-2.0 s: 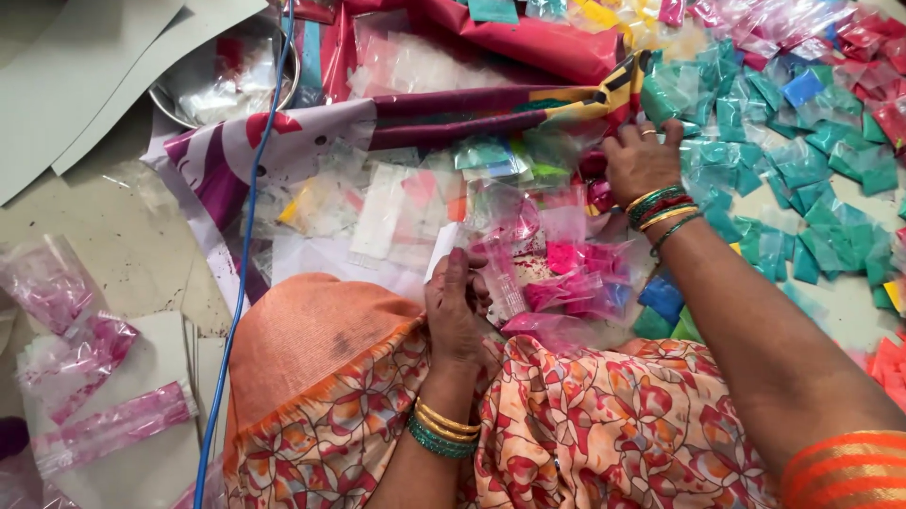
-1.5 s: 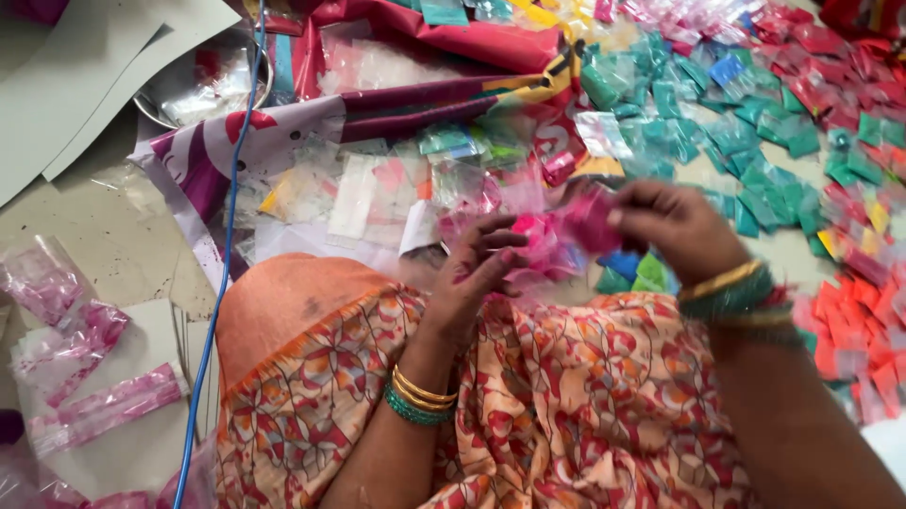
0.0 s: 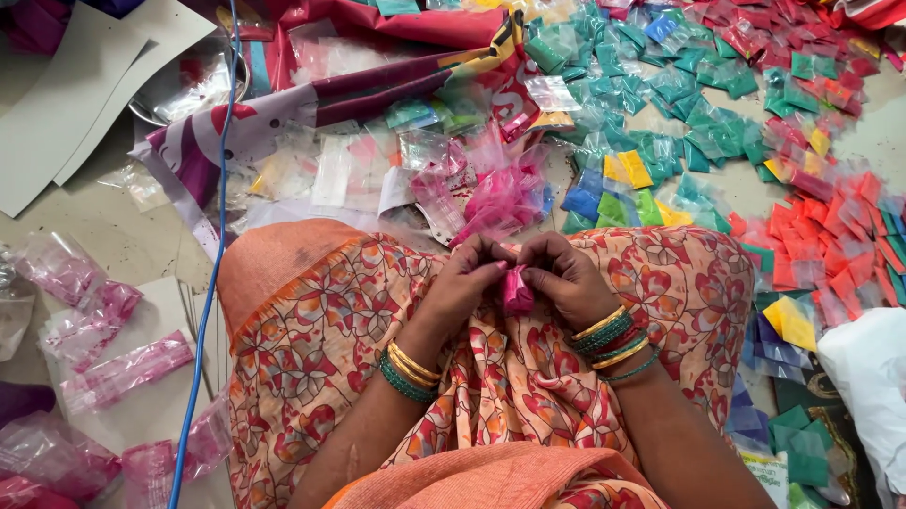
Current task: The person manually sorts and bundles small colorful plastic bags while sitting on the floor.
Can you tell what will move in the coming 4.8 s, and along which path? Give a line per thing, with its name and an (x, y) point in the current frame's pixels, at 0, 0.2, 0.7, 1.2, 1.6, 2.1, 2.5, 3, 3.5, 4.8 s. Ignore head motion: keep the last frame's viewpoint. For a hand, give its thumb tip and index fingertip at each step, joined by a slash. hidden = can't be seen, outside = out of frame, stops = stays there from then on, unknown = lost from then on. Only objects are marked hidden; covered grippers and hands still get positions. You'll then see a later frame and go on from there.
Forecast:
small pink plastic packet: (517, 290) (517, 283) (518, 287) (512, 271) (516, 268) (513, 281) (515, 280) (515, 283) (513, 281) (504, 267)
left hand: (504, 263)/(504, 254) (509, 268)/(511, 260) (509, 271)/(515, 268) (502, 263)/(504, 258) (505, 263)/(501, 250) (491, 275)/(504, 259) (497, 278)/(504, 261) (493, 280)/(507, 261) (496, 267)/(498, 258) (499, 273)/(500, 264)

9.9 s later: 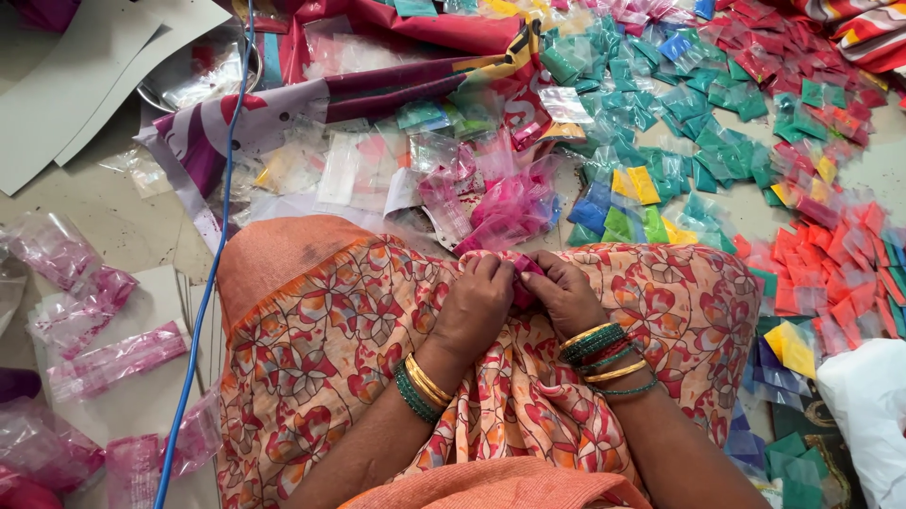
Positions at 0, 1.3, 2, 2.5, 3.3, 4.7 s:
small pink plastic packet: (521, 279) (525, 281) (512, 269) (515, 264) (518, 265) (512, 260)
left hand: (506, 283)/(508, 269) (509, 276)/(507, 268) (504, 264)/(510, 265) (501, 265)/(507, 258) (504, 275)/(508, 260) (499, 267)/(503, 259)
right hand: (525, 274)/(514, 267) (529, 276)/(518, 264) (523, 274)/(518, 248) (525, 285)/(519, 254) (527, 268)/(531, 260) (534, 267)/(532, 264)

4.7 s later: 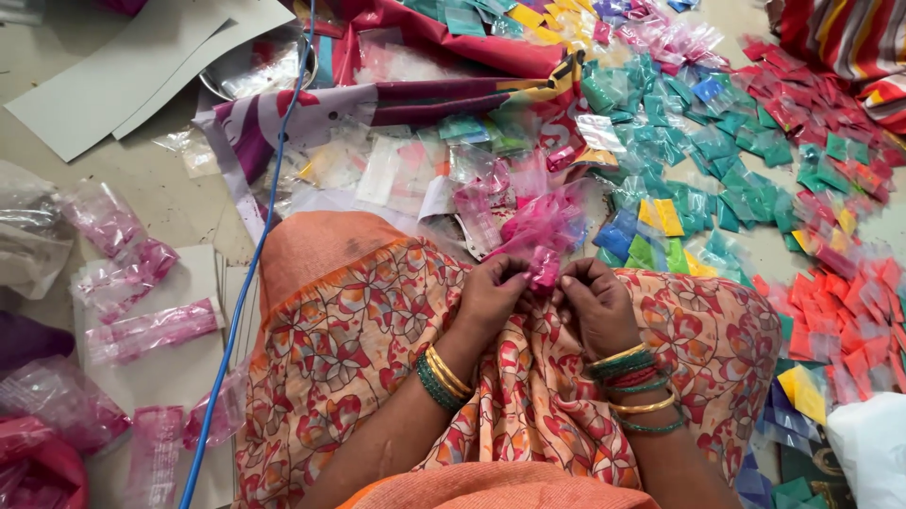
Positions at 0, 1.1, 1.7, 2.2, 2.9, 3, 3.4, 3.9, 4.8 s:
small pink plastic packet: (544, 270) (546, 263) (537, 245) (549, 258) (563, 263) (562, 263) (554, 271) (549, 277) (548, 269)
left hand: (529, 276)/(533, 269) (529, 273)/(533, 255) (521, 253)/(522, 246) (548, 264)/(544, 234) (545, 264)/(551, 245) (554, 268)/(553, 244) (532, 263)/(532, 249) (550, 267)/(538, 264) (545, 274)/(553, 275)
right hand: (567, 279)/(566, 275) (558, 258)/(559, 256) (549, 284)/(548, 226) (558, 283)/(550, 245) (564, 271)/(563, 245) (566, 269)/(565, 243) (564, 273)/(559, 254) (557, 277)/(547, 263) (553, 305)/(554, 283)

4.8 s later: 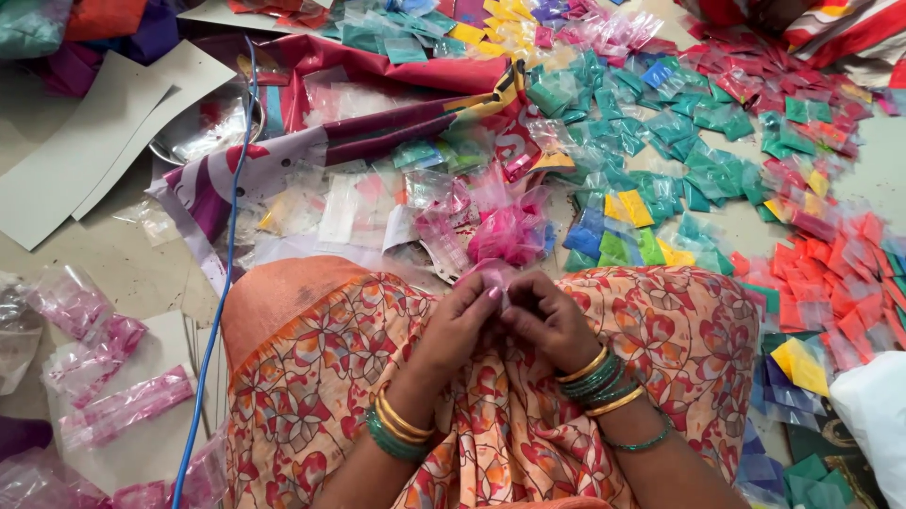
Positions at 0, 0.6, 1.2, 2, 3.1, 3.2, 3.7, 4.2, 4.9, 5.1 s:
small pink plastic packet: (497, 284) (498, 286) (502, 287) (513, 294) (562, 261) (533, 276) (533, 276) (533, 276) hidden hidden
small magenta plastic packet: (521, 164) (521, 164) (521, 164) (521, 164) (521, 164) (521, 164) (521, 164) (518, 167) (510, 276) (509, 283)
left hand: (497, 290)/(506, 289) (502, 293)/(516, 300) (507, 303)/(505, 309) (518, 306)/(508, 293) (555, 295)/(529, 264) (552, 330)/(528, 298) (533, 343)/(530, 326) (527, 355)/(521, 321) (503, 274)/(507, 249) (499, 285)/(504, 261)
right hand: (508, 319)/(506, 297) (522, 313)/(513, 301) (528, 309)/(518, 306) (539, 299)/(512, 294) (580, 246)/(584, 232) (570, 252)/(571, 239) (540, 164)/(537, 156) (530, 166)/(526, 154) (526, 265)/(527, 252) (524, 276)/(520, 273)

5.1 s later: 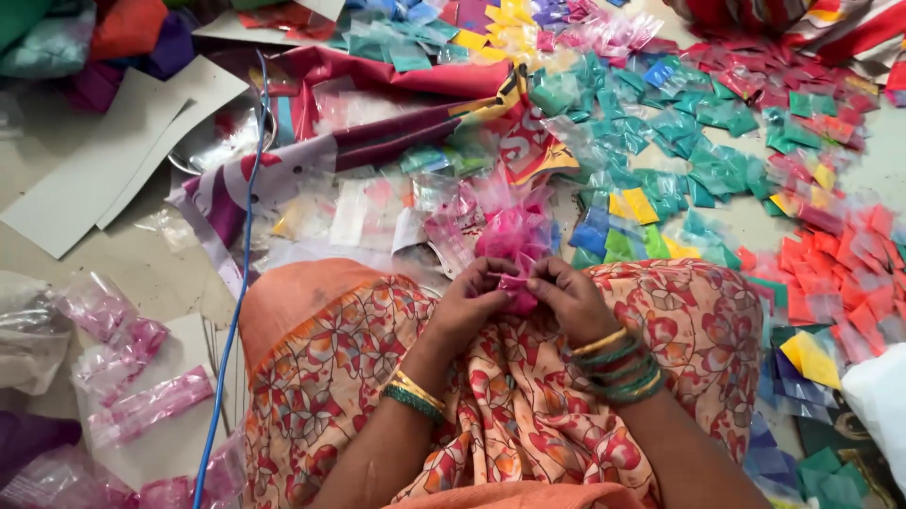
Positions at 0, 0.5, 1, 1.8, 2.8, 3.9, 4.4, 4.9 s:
left hand: (508, 294)/(513, 270) (512, 291)/(515, 278) (519, 287)/(519, 282) (515, 293)/(513, 284) (520, 300)/(510, 285) (519, 299)/(518, 296) stops

